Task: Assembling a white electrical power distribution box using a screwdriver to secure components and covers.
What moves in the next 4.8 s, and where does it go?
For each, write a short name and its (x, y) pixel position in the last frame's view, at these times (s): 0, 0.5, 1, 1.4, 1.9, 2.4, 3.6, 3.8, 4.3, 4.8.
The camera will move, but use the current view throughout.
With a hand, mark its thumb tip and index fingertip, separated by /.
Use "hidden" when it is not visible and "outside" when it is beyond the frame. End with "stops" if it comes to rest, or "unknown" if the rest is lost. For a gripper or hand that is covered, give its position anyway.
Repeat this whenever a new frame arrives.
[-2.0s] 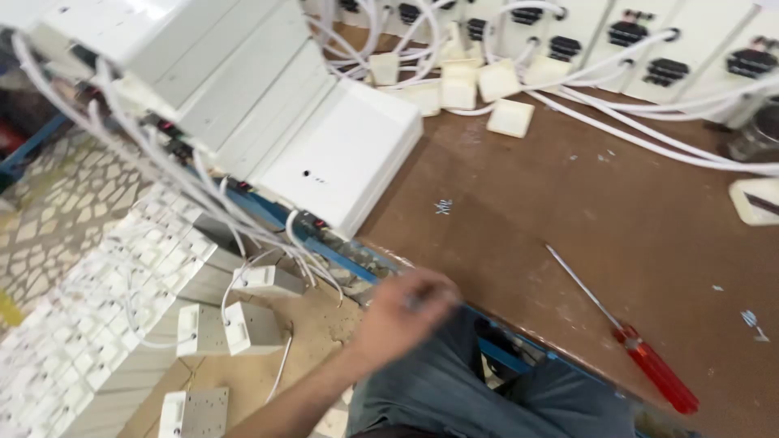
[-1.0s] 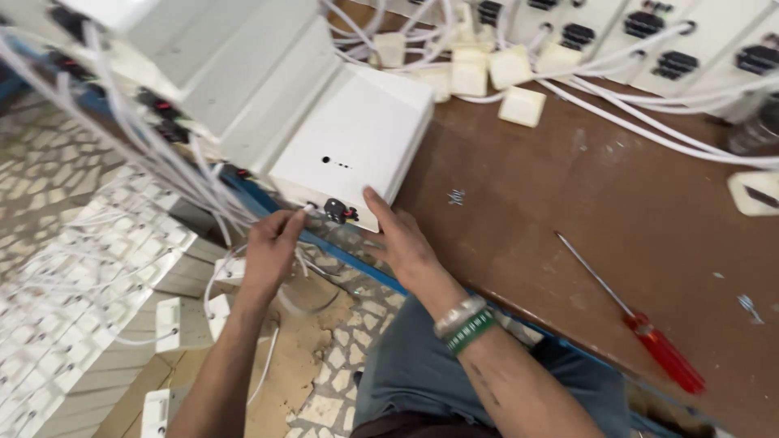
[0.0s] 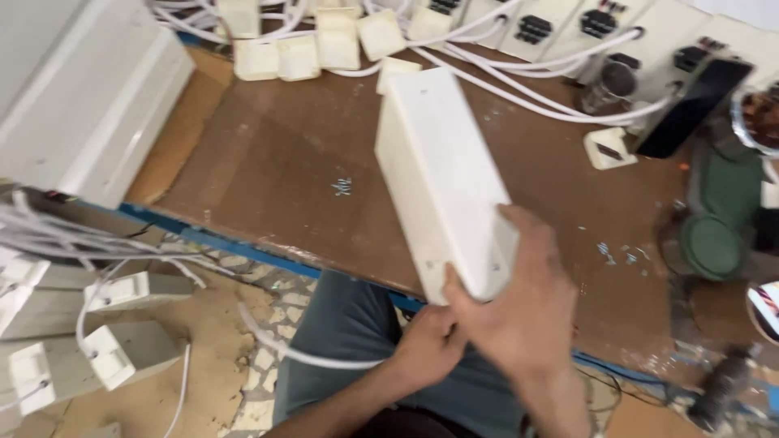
white metal power box with cable: (446, 183) (493, 197) (491, 191) stops
small square white plastic cover: (298, 57) (298, 57) (309, 69) (392, 249) (392, 246) (387, 241) (381, 231) (375, 226) (377, 226) (381, 217)
left hand: (469, 322)/(469, 325) (379, 216)/(384, 205) (318, 99)/(302, 92) (339, 246)/(340, 232) (335, 175)/(332, 181) (351, 181)/(332, 170) (383, 214)/(384, 207) (367, 191)/(366, 182) (341, 191)/(341, 189) (357, 223)/(352, 220)
right hand: (453, 268)/(509, 203) (490, 283)/(556, 229) (404, 335)/(429, 292) (405, 261)/(394, 258) (401, 255)/(394, 245) (400, 247)/(390, 240) (384, 233)/(374, 224) (385, 233)/(377, 222) (388, 232)/(380, 222) (398, 226)/(386, 221)

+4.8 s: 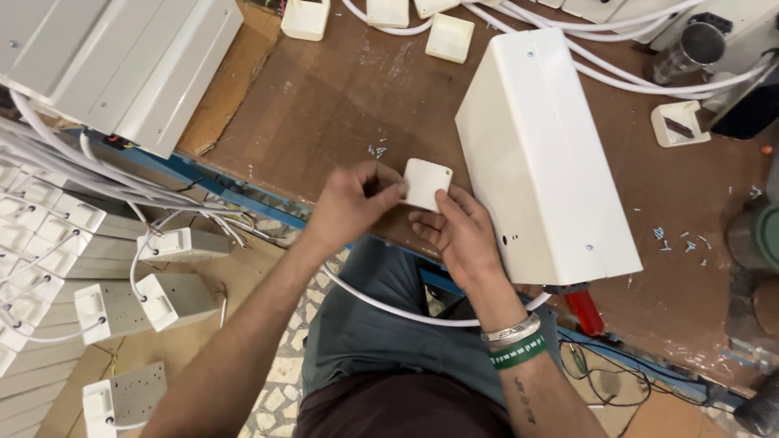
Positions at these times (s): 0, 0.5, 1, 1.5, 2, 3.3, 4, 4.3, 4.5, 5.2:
small square white plastic cover: (426, 184) (429, 183) (429, 181) (447, 271) (483, 321) (544, 343) (572, 349) (616, 332) (610, 333) (620, 298)
red-handled screwdriver: (581, 305) (581, 305) (581, 305) (581, 305) (581, 305) outside outside outside outside outside
left hand: (401, 187)/(396, 184) (403, 199)/(401, 192) (400, 198)/(397, 192) (422, 275)/(435, 261) (451, 313)/(469, 305) (538, 320)/(554, 331) (575, 349)/(568, 329) (613, 345)/(597, 311) (610, 347)/(590, 310) (620, 311)/(601, 288)
right hand: (443, 194)/(430, 188) (446, 193)/(434, 188) (445, 192)/(434, 188) (471, 282)/(454, 262) (509, 335)/(487, 313) outside outside outside outside outside

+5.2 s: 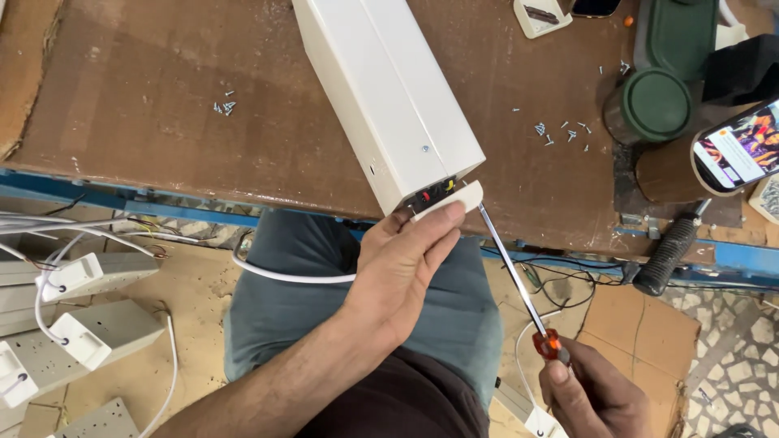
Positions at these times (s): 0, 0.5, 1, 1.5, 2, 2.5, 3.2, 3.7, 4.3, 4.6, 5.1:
small square white plastic cover: (453, 201) (444, 192) (443, 191) (434, 190) (432, 194) (436, 189) (438, 191) stops
red-handled screwdriver: (543, 335) (538, 327) (536, 333) (543, 327) (534, 326) (530, 326) (513, 341) (478, 344) (479, 328) (482, 325) (486, 329)
left hand: (446, 213)/(442, 195) (437, 209)/(442, 194) (433, 206)/(440, 193) (423, 202)/(428, 190) (407, 212)/(427, 201) (400, 205)/(425, 206) (407, 208)/(425, 208) (408, 206)/(422, 210) (411, 206)/(420, 198) (412, 204)/(420, 197) (420, 232)/(443, 229)
right hand: (557, 367)/(549, 344) (548, 361)/(540, 337) (557, 366)/(554, 359) (561, 354)/(558, 346) (548, 354)/(543, 350) (555, 346)/(531, 356) (542, 363)/(524, 361) (499, 364)/(484, 362) (490, 351)/(487, 342) (493, 347)/(494, 338) (513, 345)/(492, 350)

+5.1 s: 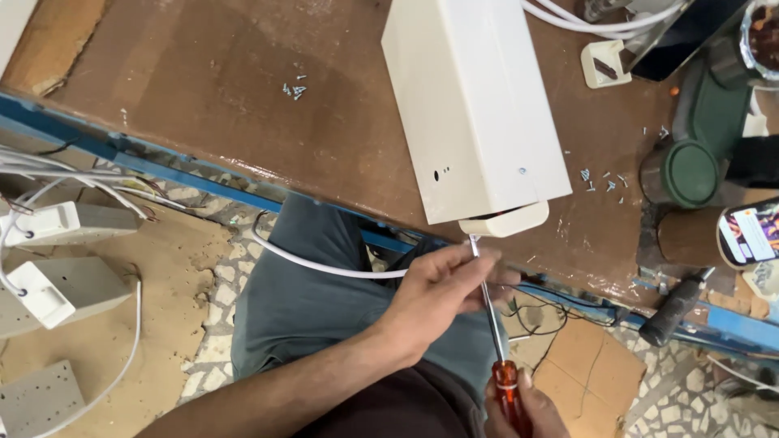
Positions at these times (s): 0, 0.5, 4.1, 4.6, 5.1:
red-handled screwdriver: (502, 360) (507, 375) (475, 360) (474, 358) (471, 352)
left hand: (486, 261)/(500, 260) (484, 271)/(498, 279) unknown
right hand: (531, 381)/(504, 382) (536, 417)/(493, 425) (495, 375)/(475, 383) (498, 362)/(465, 374) (487, 370)/(471, 376)

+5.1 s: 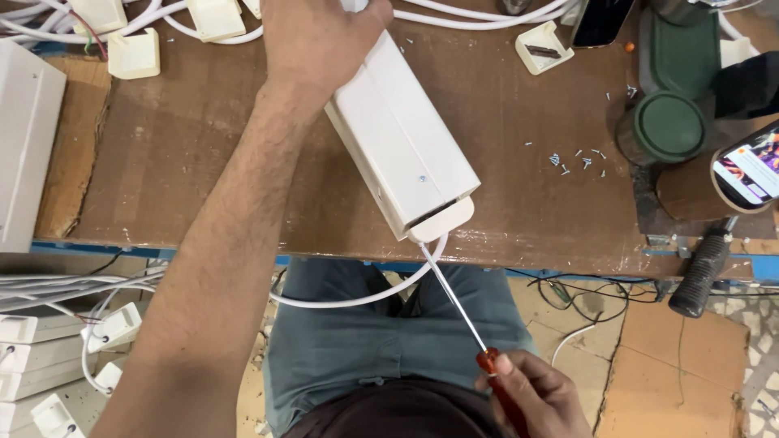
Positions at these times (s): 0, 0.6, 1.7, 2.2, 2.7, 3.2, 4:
red-handled screwdriver: (484, 349) (484, 353) (478, 352) (477, 355) (542, 352) (546, 340) (537, 342)
left hand: (387, 3)/outside outside (374, 4)/outside outside (377, 3)/outside (374, 5)/outside (375, 11)/(343, 2)
right hand: (502, 364)/(492, 373) (496, 370)/(485, 377) (488, 375)/(484, 368) (500, 364)/(473, 377) (545, 376)/(556, 365) (540, 363)/(556, 344) (568, 356)/(555, 347)

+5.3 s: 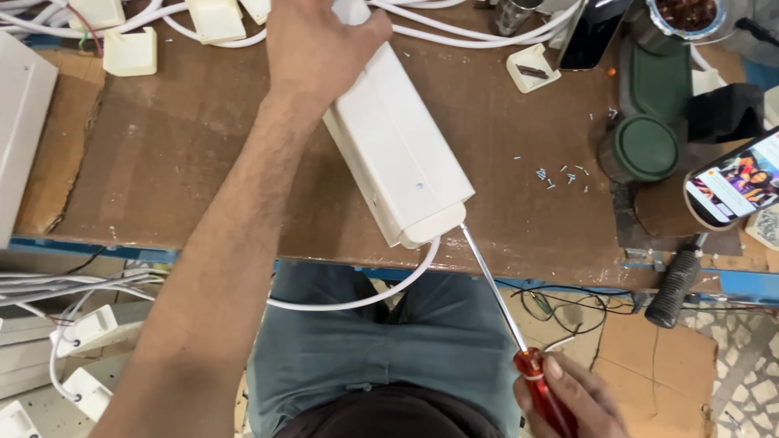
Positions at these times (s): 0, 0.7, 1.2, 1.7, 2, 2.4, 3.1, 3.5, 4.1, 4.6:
red-handled screwdriver: (525, 349) (528, 347) (531, 347) (525, 351) (523, 349) (528, 345) (538, 340) (532, 347) (523, 351) (531, 349)
right hand: (548, 368)/(532, 364) (547, 381)/(534, 371) (554, 368)/(537, 359) (552, 368)/(518, 381) (550, 361)/(534, 360) (560, 361)/(536, 360) (538, 367)/(545, 350) (550, 374)/(537, 360) (545, 370)/(531, 363) (550, 367)/(529, 367)

